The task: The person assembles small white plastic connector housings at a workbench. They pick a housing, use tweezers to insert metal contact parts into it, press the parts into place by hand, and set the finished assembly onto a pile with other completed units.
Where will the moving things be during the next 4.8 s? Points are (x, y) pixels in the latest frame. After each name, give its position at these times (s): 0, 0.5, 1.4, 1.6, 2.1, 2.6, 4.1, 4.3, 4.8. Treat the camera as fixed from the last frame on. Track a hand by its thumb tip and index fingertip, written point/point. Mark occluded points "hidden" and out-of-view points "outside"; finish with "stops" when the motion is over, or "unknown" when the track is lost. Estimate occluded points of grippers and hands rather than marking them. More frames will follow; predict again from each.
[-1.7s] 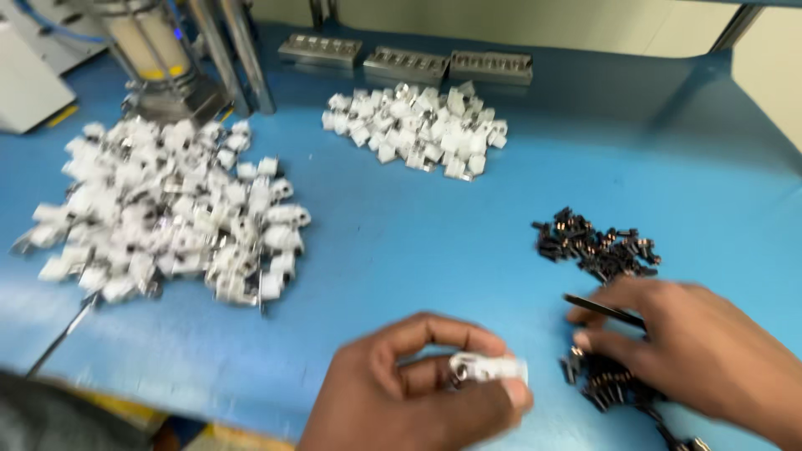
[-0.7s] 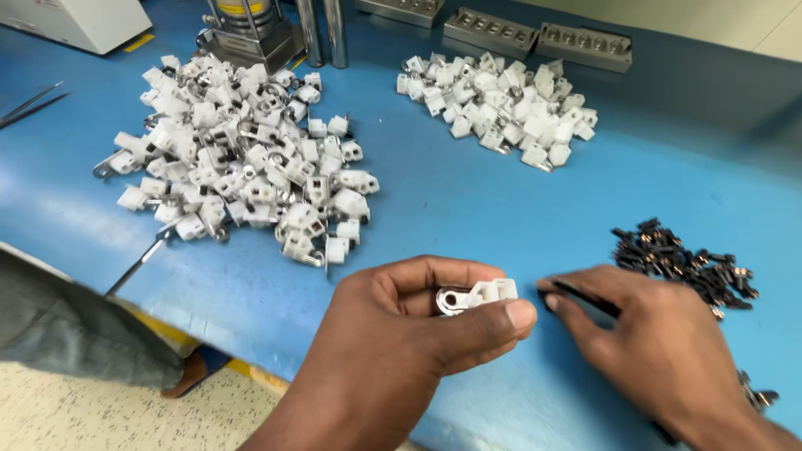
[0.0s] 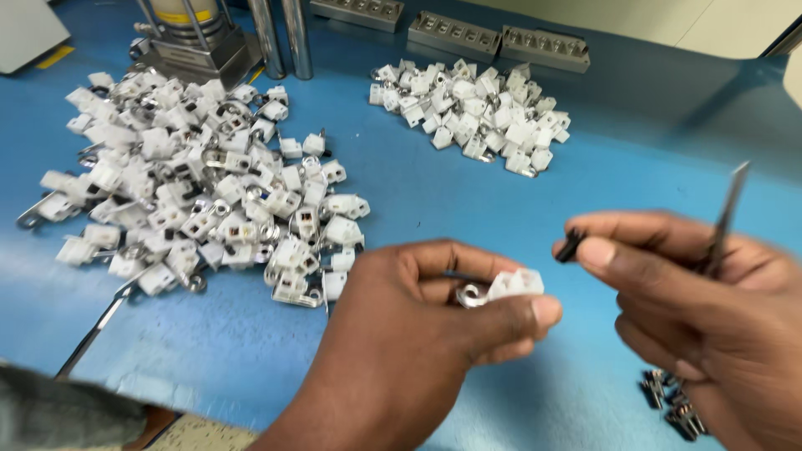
metal tweezers: (723, 232) (628, 270) (618, 199) (585, 193) (571, 233) (564, 252) (791, 269) (697, 282) (603, 241)
white connector housing: (505, 288) (533, 359) (515, 286) (490, 273) (387, 218) hidden hidden hidden hidden
white connector housing: hidden hidden hidden hidden hidden (492, 270) (525, 314) (518, 292) (547, 334)
small black contact part: (570, 246) (563, 254) (541, 279) (517, 267) hidden hidden hidden hidden hidden
small black contact part: hidden hidden hidden hidden hidden hidden (638, 290) (555, 280) (555, 331)
left hand: (540, 309)/(524, 295) (588, 390)/(557, 365) (548, 325)/(512, 314) (534, 297)/(500, 285) (418, 220)/(407, 212) (460, 240)/(451, 189) (536, 352)/(515, 339) (552, 325)/(525, 313) (583, 378)/(549, 344)
right hand: (573, 275)/(573, 260) (556, 294)/(552, 294) (677, 128)/(633, 111) (626, 42)/(552, 57) (565, 112)/(557, 108) (517, 284)/(527, 262) (632, 326)/(640, 304) (587, 307)/(594, 284) (590, 282)/(586, 248)

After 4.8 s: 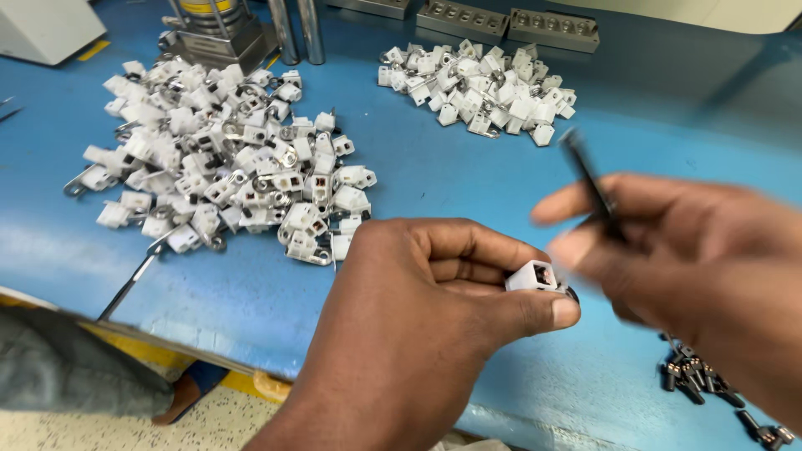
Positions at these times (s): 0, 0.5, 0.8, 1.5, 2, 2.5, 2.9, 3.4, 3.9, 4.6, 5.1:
metal tweezers: (598, 200) (699, 244) (591, 119) (440, 113) (527, 113) (686, 357) (665, 332) (767, 257) (614, 367) (622, 298) (568, 117)
white connector housing: (535, 278) (580, 284) (402, 232) hidden hidden hidden hidden hidden hidden hidden hidden
white connector housing: hidden hidden hidden hidden (466, 169) (594, 411) (610, 373) (589, 341) (511, 315) (542, 295) (306, 159)
left hand: (566, 314)/(539, 290) (624, 323)/(581, 301) (423, 250)/(410, 244) (419, 137)/(417, 127) (476, 192)/(447, 159) (619, 440)/(580, 415) (646, 401)/(606, 379) (616, 375)/(578, 360) (545, 320)/(523, 327) (551, 342)/(516, 330) (308, 169)/(302, 168)
right hand: (584, 239)/(583, 210) (771, 172)/(665, 154) (561, 120)/(550, 102) (457, 121)/(446, 107) (484, 183)/(487, 169) (649, 380)/(660, 365) (642, 365)/(634, 346) (642, 286)/(635, 257) (590, 304)/(578, 285) (637, 176)/(568, 168) (536, 147)/(573, 147)

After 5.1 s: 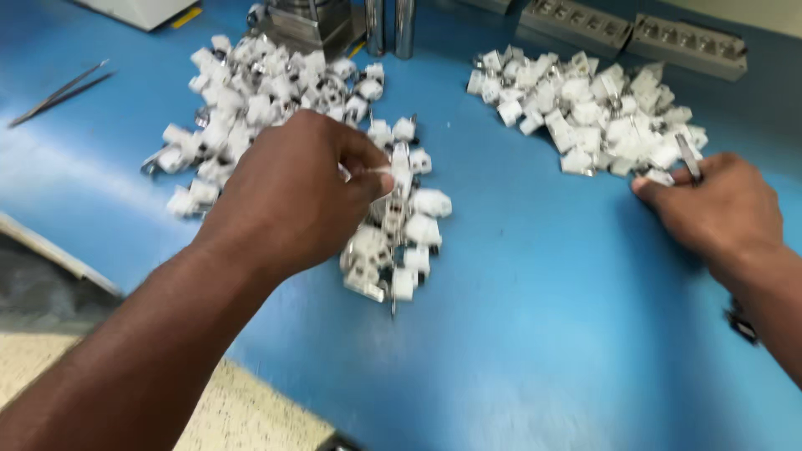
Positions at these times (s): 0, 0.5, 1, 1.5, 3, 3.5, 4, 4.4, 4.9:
metal tweezers: (689, 160) outside outside outside hidden (680, 275) (784, 407) (743, 365) (695, 360)
white connector housing: (657, 179) (583, 390) outside outside (425, 184) hidden hidden hidden hidden
white connector housing: hidden hidden hidden hidden hidden (578, 298) outside outside outside
left hand: (380, 186)/(372, 180) (622, 412)/(594, 403) outside outside (439, 206)/(446, 199) (603, 299)/(582, 261) outside outside outside
right hand: (638, 188)/(686, 196) outside/(731, 436) (782, 419)/(785, 394) outside/(773, 417) (647, 143)/(641, 133) (632, 322)/(635, 278) outside/(771, 430) (667, 385)/(673, 358) (650, 363)/(650, 342)

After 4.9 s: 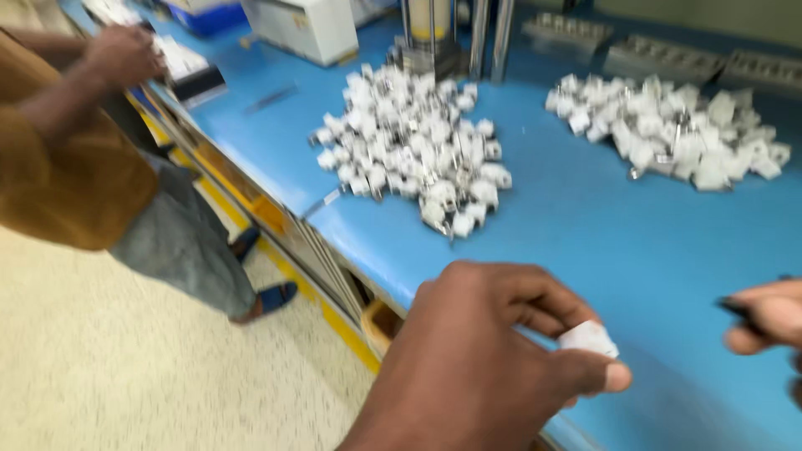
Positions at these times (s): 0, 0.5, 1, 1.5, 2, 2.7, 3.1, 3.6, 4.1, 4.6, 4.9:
metal tweezers: (749, 363) (679, 335) outside outside outside outside outside outside (584, 127) outside outside
white connector housing: (589, 341) (611, 381) (632, 346) (730, 348) (680, 352) (673, 305) (763, 340) (570, 241) hidden hidden hidden
white connector housing: hidden hidden hidden hidden hidden hidden hidden hidden (603, 134) (597, 280) (690, 402)
small black contact part: (739, 312) (707, 321) (637, 340) (748, 344) (697, 356) (679, 301) (781, 337) hidden hidden hidden hidden
left hand: (615, 381)/(589, 357) (619, 411)/(600, 386) (722, 348)/(676, 307) (784, 413)/(723, 381) (736, 397)/(705, 377) (715, 356)/(672, 321) outside/(790, 359) (604, 256)/(599, 246) (464, 109)/(468, 86) (606, 288)/(625, 277) (708, 448)/(680, 429)
right hand: (711, 379)/(716, 362) (643, 368)/(663, 356) (777, 313)/(749, 301) outside outside/(769, 232) outside/(796, 148) outside/(797, 146) (701, 194)/(677, 202) (599, 145)/(592, 118) outside outside

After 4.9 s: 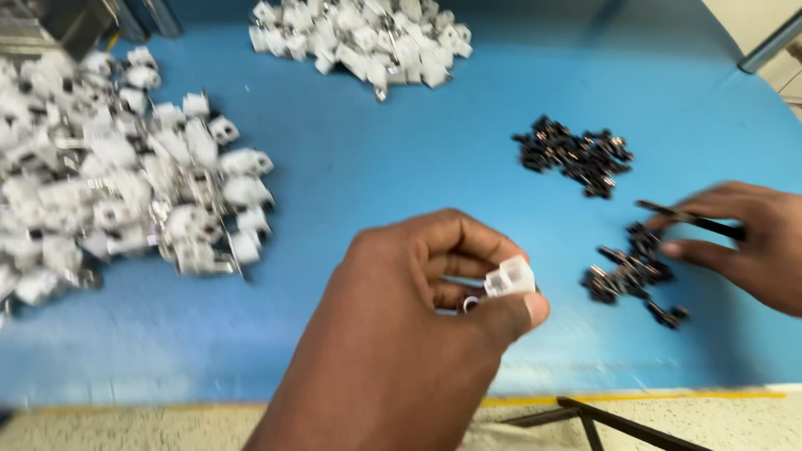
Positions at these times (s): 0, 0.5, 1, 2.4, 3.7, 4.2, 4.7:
metal tweezers: (699, 222) (768, 128) (535, 198) (416, 124) (726, 301) (752, 232) (652, 227)
white connector housing: (508, 279) (613, 272) (387, 284) (231, 104) hidden hidden hidden
white connector housing: hidden hidden hidden (389, 130) (552, 333) (610, 289) (368, 334)
small black contact part: hidden hidden hidden hidden hidden (614, 260) (378, 327)
left hand: (535, 310)/(511, 303) (693, 302)/(657, 277) (390, 338)/(405, 292) (228, 135)/(217, 131) (597, 383)/(555, 354) (677, 347)/(609, 331) (405, 402)/(372, 386)
right hand: (668, 257)/(667, 236) (732, 211)/(687, 204) (535, 249)/(542, 247) (400, 148)/(405, 164) (675, 330)/(687, 316) (666, 283)/(666, 253) (726, 29)/(647, 75)

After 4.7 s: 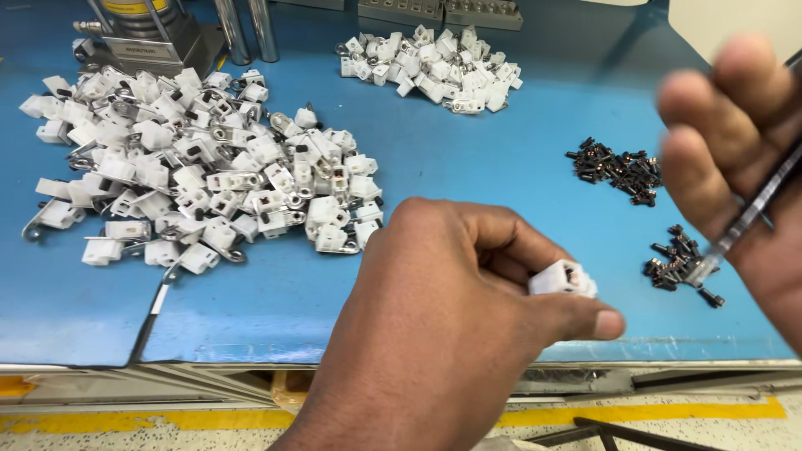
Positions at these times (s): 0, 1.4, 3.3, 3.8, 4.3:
metal tweezers: (758, 207) (491, 201) hidden (742, 303) (781, 232)
white connector housing: hidden (447, 227) (536, 276) (560, 271) (605, 259)
small black contact part: hidden hidden hidden (668, 298) (663, 253)
left hand: (611, 322)/(563, 322) (500, 207)/(464, 183) (557, 274)/(533, 276) (591, 281)/(569, 287) (619, 292)/(602, 274)
right hand: outside/(753, 101) (466, 225)/(466, 212) unknown

